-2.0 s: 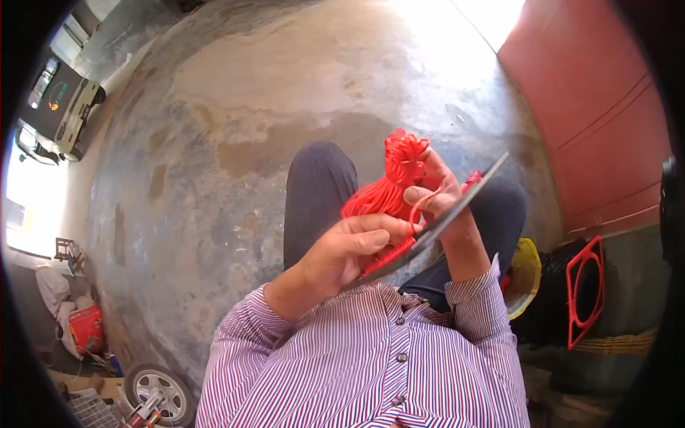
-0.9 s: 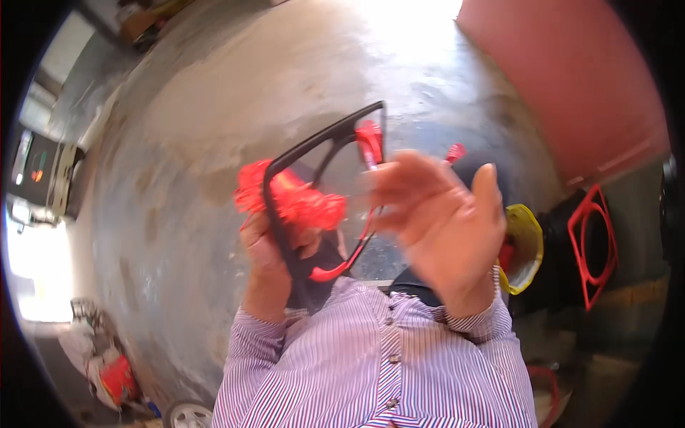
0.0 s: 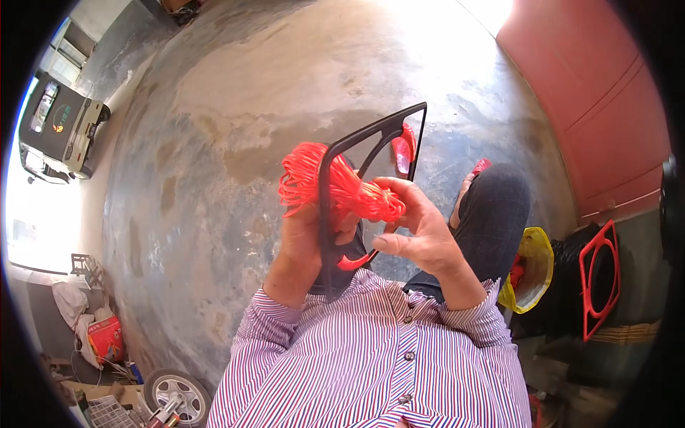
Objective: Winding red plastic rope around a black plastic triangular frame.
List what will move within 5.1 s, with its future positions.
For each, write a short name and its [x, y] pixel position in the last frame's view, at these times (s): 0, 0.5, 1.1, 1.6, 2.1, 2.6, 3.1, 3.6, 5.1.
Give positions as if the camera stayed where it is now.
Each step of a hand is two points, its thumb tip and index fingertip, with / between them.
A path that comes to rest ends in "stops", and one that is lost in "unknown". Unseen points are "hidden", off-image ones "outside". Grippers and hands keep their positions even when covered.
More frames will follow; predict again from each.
black plastic frame partly wrapped in red rope: [369, 182] [375, 180] [365, 189] [352, 188] [389, 192] [446, 228] [411, 197] [384, 186] [440, 226]
bundle of red plastic rope: [336, 188] [396, 187] [424, 217] [419, 223] [382, 213] [394, 216] [371, 209] [364, 194] [393, 184]
left hand: [314, 191]/[347, 175] [315, 207]/[361, 185] [338, 203]/[349, 177] [316, 195]/[350, 194] [364, 222]/[380, 196] [352, 185]/[414, 200] [370, 201]/[399, 201] [353, 206]/[379, 192] [390, 222]/[421, 222]
right hand: [374, 237]/[379, 184] [437, 206]/[428, 168] [458, 176]/[417, 176] [421, 185]/[415, 188] [376, 178]/[374, 177] [432, 189]/[401, 194] [403, 180]/[395, 174] [405, 220]/[405, 179] [417, 158]/[380, 146]

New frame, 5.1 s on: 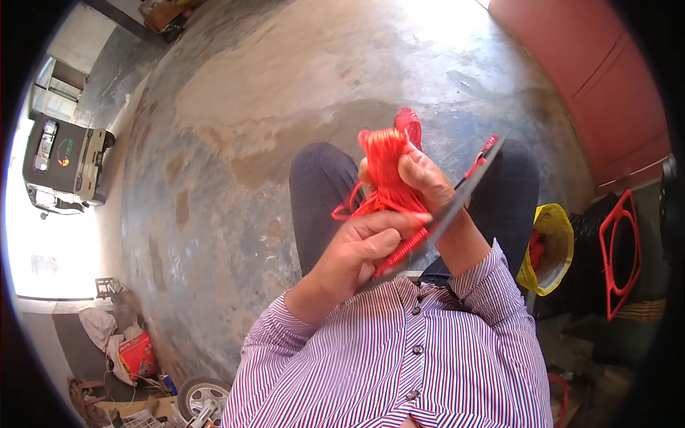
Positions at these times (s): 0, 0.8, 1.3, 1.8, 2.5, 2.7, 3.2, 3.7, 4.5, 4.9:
black plastic frame partly wrapped in red rope: [441, 219] [372, 179] [375, 178] [378, 183] [363, 187] [358, 185] [386, 193] [457, 228] [362, 181] [376, 183]
bundle of red plastic rope: [387, 180] [348, 195] [411, 189] [426, 206] [454, 186] [434, 207] [401, 201] [415, 213] [340, 205] [377, 188]
left hand: [387, 221]/[421, 216] [338, 209]/[355, 190] [334, 222]/[371, 181] [355, 213]/[366, 185] [333, 209]/[345, 180] [315, 194]/[349, 186] [369, 212]/[392, 188] [363, 200]/[429, 225] [313, 199]/[350, 180] [352, 210]/[378, 194]
right hand: [408, 149]/[371, 140] [408, 242]/[383, 192] [471, 176]/[437, 148] [464, 168]/[421, 167] [477, 151]/[452, 152] [446, 163]/[423, 170] [402, 163]/[391, 163] [415, 176]/[393, 200] [388, 234]/[377, 188] [436, 190]/[414, 155]

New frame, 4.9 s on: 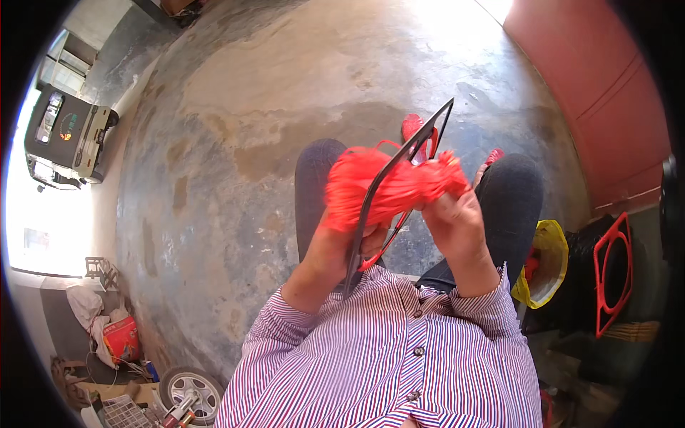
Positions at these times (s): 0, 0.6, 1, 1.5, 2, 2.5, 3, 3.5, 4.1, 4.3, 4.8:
black plastic frame partly wrapped in red rope: [391, 182] [381, 181] [378, 180] [375, 180] [391, 187] [460, 229] [471, 241] [381, 178] [391, 184] [400, 183] [387, 185]
bundle of red plastic rope: [391, 186] [427, 195] [433, 175] [431, 206] [410, 208] [408, 181] [420, 250] [360, 193] [436, 201] [458, 208] [422, 207]
left hand: [367, 205]/[391, 192] [357, 212]/[369, 177] [348, 210]/[361, 177] [342, 211]/[357, 176] [360, 217]/[387, 204] [395, 228]/[438, 230] [391, 221]/[422, 213] [360, 221]/[372, 198] [368, 229]/[390, 182] [381, 225]/[391, 182] [357, 206]/[381, 192]
right hand: [448, 194]/[428, 159] [477, 165]/[451, 150] [440, 171]/[451, 160] [429, 182]/[430, 172] [397, 202]/[417, 184] [426, 157]/[402, 150] [419, 247]/[397, 245] [421, 236]/[399, 188] [493, 176]/[455, 155] [498, 173]/[459, 166] [418, 185]/[415, 175]

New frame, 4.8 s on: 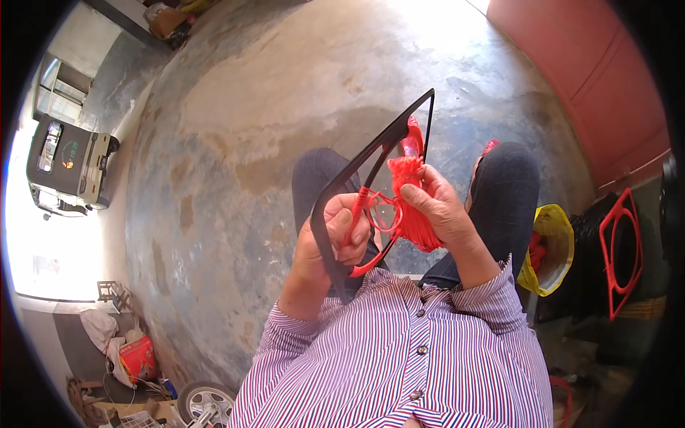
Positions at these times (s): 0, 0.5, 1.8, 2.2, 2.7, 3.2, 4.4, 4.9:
black plastic frame partly wrapped in red rope: [372, 187] [356, 185] [459, 227] [468, 231] [384, 184] [384, 185] [406, 187] [411, 188]
bundle of red plastic rope: [413, 205] [410, 208] [409, 194] [418, 244] [355, 205] [378, 199] [422, 220] [423, 221]
left hand: [344, 210]/[369, 194] [325, 215]/[345, 182] [415, 252]/[432, 225] [374, 207]/[421, 203] [348, 229]/[378, 188] [351, 228]/[380, 189] [388, 233]/[397, 197] [392, 235]/[397, 207]
right hand: [406, 183]/[404, 175] [401, 188]/[401, 180] [420, 183]/[398, 162] [423, 212]/[393, 224] [407, 222]/[389, 190] [427, 212]/[416, 165] [411, 199]/[411, 182] [414, 202]/[412, 183]

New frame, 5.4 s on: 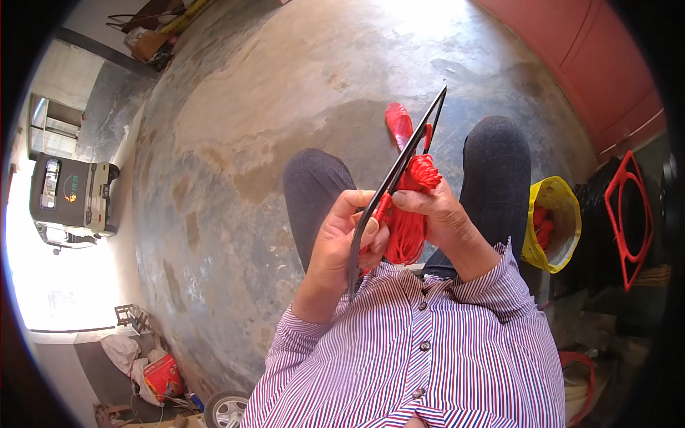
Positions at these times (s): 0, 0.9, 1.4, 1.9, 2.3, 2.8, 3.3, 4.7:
black plastic frame partly wrapped in red rope: [391, 180] [384, 184] [430, 211] [426, 203] [350, 177] [358, 177] [355, 179] [389, 187]
bundle of red plastic rope: [410, 212] [397, 207] [360, 182] [372, 206] [319, 180] [379, 170] [413, 184] [375, 170]
left hand: [379, 222]/[380, 198] [363, 216]/[385, 188] [337, 206]/[409, 214] [351, 206]/[386, 192] [325, 196]/[348, 202] [345, 206]/[357, 190] [344, 205]/[350, 176] [353, 230]/[379, 191]
right hand: [396, 196]/[392, 177] [398, 177]/[378, 164] [370, 166]/[337, 167] [355, 152]/[337, 159] [388, 198]/[371, 168] [425, 159]/[397, 140] [436, 137]/[401, 153] [380, 131]/[353, 140]

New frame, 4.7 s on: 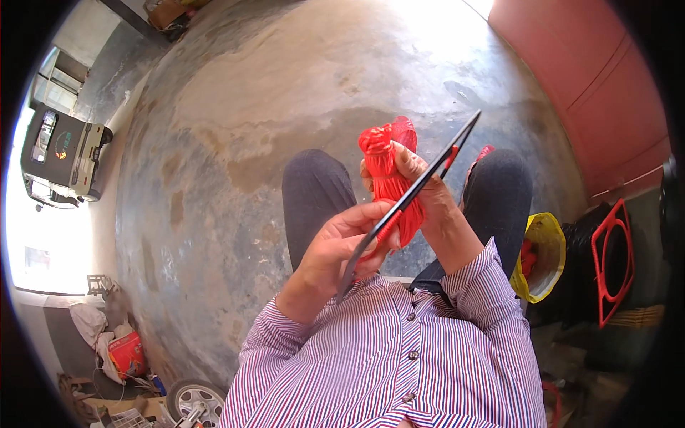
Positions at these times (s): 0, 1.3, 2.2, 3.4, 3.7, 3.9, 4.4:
black plastic frame partly wrapped in red rope: [407, 201] [363, 184] [380, 186] [363, 194] [326, 191] [332, 193] [332, 193]
bundle of red plastic rope: [392, 182] [339, 192] [448, 202] [400, 202] [406, 180] [433, 169] [417, 193]
left hand: [367, 237]/[394, 203] [349, 207]/[354, 188] [366, 218]/[370, 185] [332, 214]/[362, 192] [292, 203]/[313, 174] [297, 204]/[316, 175] [296, 210]/[317, 179]
right hand: [406, 145]/[374, 148] [380, 230]/[378, 179] [488, 155]/[443, 158] [401, 181]/[407, 178] [437, 164]/[424, 155] [473, 151]/[452, 145] [413, 176]/[420, 172]

